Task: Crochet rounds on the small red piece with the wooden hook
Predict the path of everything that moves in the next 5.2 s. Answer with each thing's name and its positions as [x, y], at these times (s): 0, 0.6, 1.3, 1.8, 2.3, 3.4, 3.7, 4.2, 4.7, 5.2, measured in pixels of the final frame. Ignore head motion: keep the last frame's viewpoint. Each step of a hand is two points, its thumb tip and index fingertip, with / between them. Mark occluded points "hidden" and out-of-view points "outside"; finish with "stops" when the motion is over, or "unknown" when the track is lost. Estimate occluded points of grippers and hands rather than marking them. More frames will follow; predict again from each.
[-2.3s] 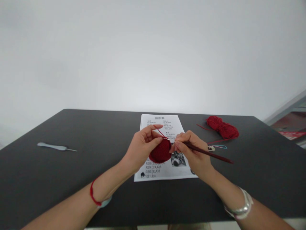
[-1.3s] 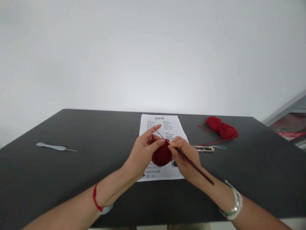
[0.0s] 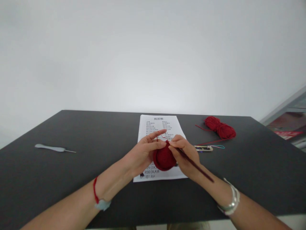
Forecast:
small red crochet piece: [164, 157] [155, 158] [161, 154] [160, 152] [161, 154] [160, 148] [160, 154] [161, 156] [152, 159] [148, 164]
wooden crochet hook: [189, 160] [197, 141] [190, 140] [198, 146] [184, 169] [197, 154] [191, 139] [193, 147] [198, 142] [197, 143]
left hand: [169, 143]/[167, 131] [162, 145]/[166, 132] [168, 145]/[166, 128] [166, 143]/[163, 127] [168, 143]/[163, 128] [161, 140]/[164, 125] [169, 142]/[164, 123] [166, 143]/[166, 128] [161, 146]/[167, 133] [161, 152]/[169, 141]
right hand: [170, 148]/[169, 151] [178, 143]/[180, 143] [175, 137]/[179, 141] [175, 142]/[178, 146] [168, 150]/[166, 157] [173, 146]/[176, 150] [173, 138]/[177, 143] [172, 143]/[174, 144] [177, 145]/[179, 144] [180, 150]/[181, 147]

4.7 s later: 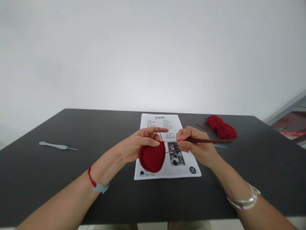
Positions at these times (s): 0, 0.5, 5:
small red crochet piece: [153, 157] [148, 162] [108, 191]
wooden crochet hook: [200, 141] [198, 141] [140, 160]
left hand: [162, 144]/[167, 131] [162, 150]/[170, 139] [119, 162]/[119, 158]
right hand: [178, 144]/[180, 143] [181, 148]/[182, 146] [273, 164]/[269, 171]

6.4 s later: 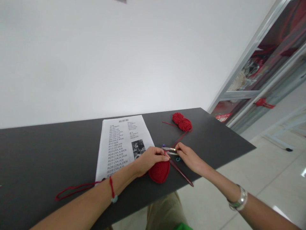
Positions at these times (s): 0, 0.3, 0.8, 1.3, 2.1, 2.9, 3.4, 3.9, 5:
small red crochet piece: [159, 171] [159, 171] [157, 169] [155, 170] [150, 171] [91, 196] [51, 198] outside [101, 210]
wooden crochet hook: [178, 169] [178, 169] [177, 166] [175, 170] [171, 174] [109, 196] [86, 180] [63, 165] [137, 179]
small thread snips with teal loop: [171, 151] [172, 151] [174, 150] [174, 153] [173, 149] [174, 136] [183, 120] [183, 135] [182, 143]
left hand: [171, 160]/[169, 160] [171, 160]/[170, 162] [169, 157]/[167, 158] [169, 160]/[167, 161] [163, 161]/[161, 160] [103, 170]/[103, 172] unknown
right hand: [177, 150]/[176, 154] [172, 150]/[177, 154] [173, 150]/[179, 155] [173, 152]/[179, 157] [175, 151]/[176, 153] [175, 136]/[178, 138] [182, 119]/[182, 116] [180, 132]/[180, 131] [124, 189]/[120, 171]

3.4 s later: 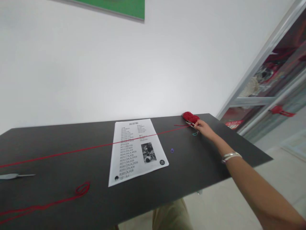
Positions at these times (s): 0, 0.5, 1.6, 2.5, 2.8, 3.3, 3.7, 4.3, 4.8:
small red crochet piece: [85, 184] [51, 181] [125, 198] [132, 220] [129, 220] [129, 214] [129, 215] [130, 221] [134, 212]
wooden crochet hook: [109, 173] [92, 158] [153, 175] [164, 201] [163, 199] [170, 203] [170, 218] outside [168, 215]
small thread snips with teal loop: [191, 125] [191, 140] [192, 146] stops
right hand: [190, 124]/[190, 121] [188, 137]/[189, 136] [141, 184]/[138, 168] [145, 201]/[150, 196] [147, 197]/[151, 196] [146, 202]/[150, 202] [148, 203]/[145, 214] [143, 213]/[134, 225] [146, 203]/[144, 209]

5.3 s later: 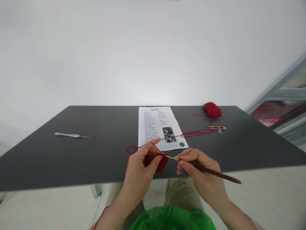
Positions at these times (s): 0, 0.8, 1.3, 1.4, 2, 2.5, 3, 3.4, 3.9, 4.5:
small red crochet piece: [160, 164] [163, 171] [156, 175] [155, 177] [159, 176] [160, 173] [162, 171] [162, 168] stops
wooden crochet hook: [202, 169] [188, 181] [201, 169] [201, 166] [191, 158] [199, 167] [197, 185] [189, 183] [190, 177] [201, 175]
left hand: [160, 156]/[162, 156] [171, 157]/[167, 143] [166, 162]/[166, 147] [166, 164]/[167, 149] [166, 164]/[167, 151] [165, 160]/[165, 147] [165, 158]/[162, 146] [169, 158]/[163, 146] [167, 157]/[163, 142] [164, 159]/[166, 144]
right hand: [180, 162]/[182, 164] [172, 165]/[171, 165] [181, 165]/[182, 167] [182, 165]/[183, 167] [181, 162]/[183, 160] [179, 165]/[181, 165] [177, 169]/[174, 171] [170, 165]/[168, 167] [171, 163]/[170, 164] [181, 166]/[181, 170]

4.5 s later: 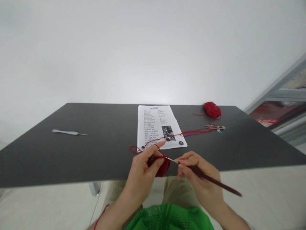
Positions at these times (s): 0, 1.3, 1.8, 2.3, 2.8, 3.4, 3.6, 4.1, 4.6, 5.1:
small red crochet piece: [162, 167] [157, 177] [153, 185] [153, 183] [161, 174] [162, 175] [162, 174] [163, 178] [162, 171] [162, 172]
wooden crochet hook: [201, 174] [200, 167] [201, 165] [194, 159] [194, 163] [199, 172] [198, 182] [185, 191] [193, 166] [202, 174]
left hand: [163, 157]/[166, 143] [165, 163]/[166, 147] [163, 172]/[169, 157] [164, 170]/[169, 158] [167, 164]/[166, 150] [167, 162]/[166, 149] [167, 161]/[165, 149] [172, 165]/[168, 150] [164, 159]/[164, 144] [163, 162]/[167, 146]
right hand: [181, 165]/[181, 169] [180, 165]/[182, 166] [182, 170]/[185, 170] [182, 163]/[185, 163] [180, 161]/[183, 162] [179, 165]/[180, 170] [176, 170]/[174, 175] [171, 176]/[164, 173] [178, 162]/[179, 165] [181, 168]/[181, 172]

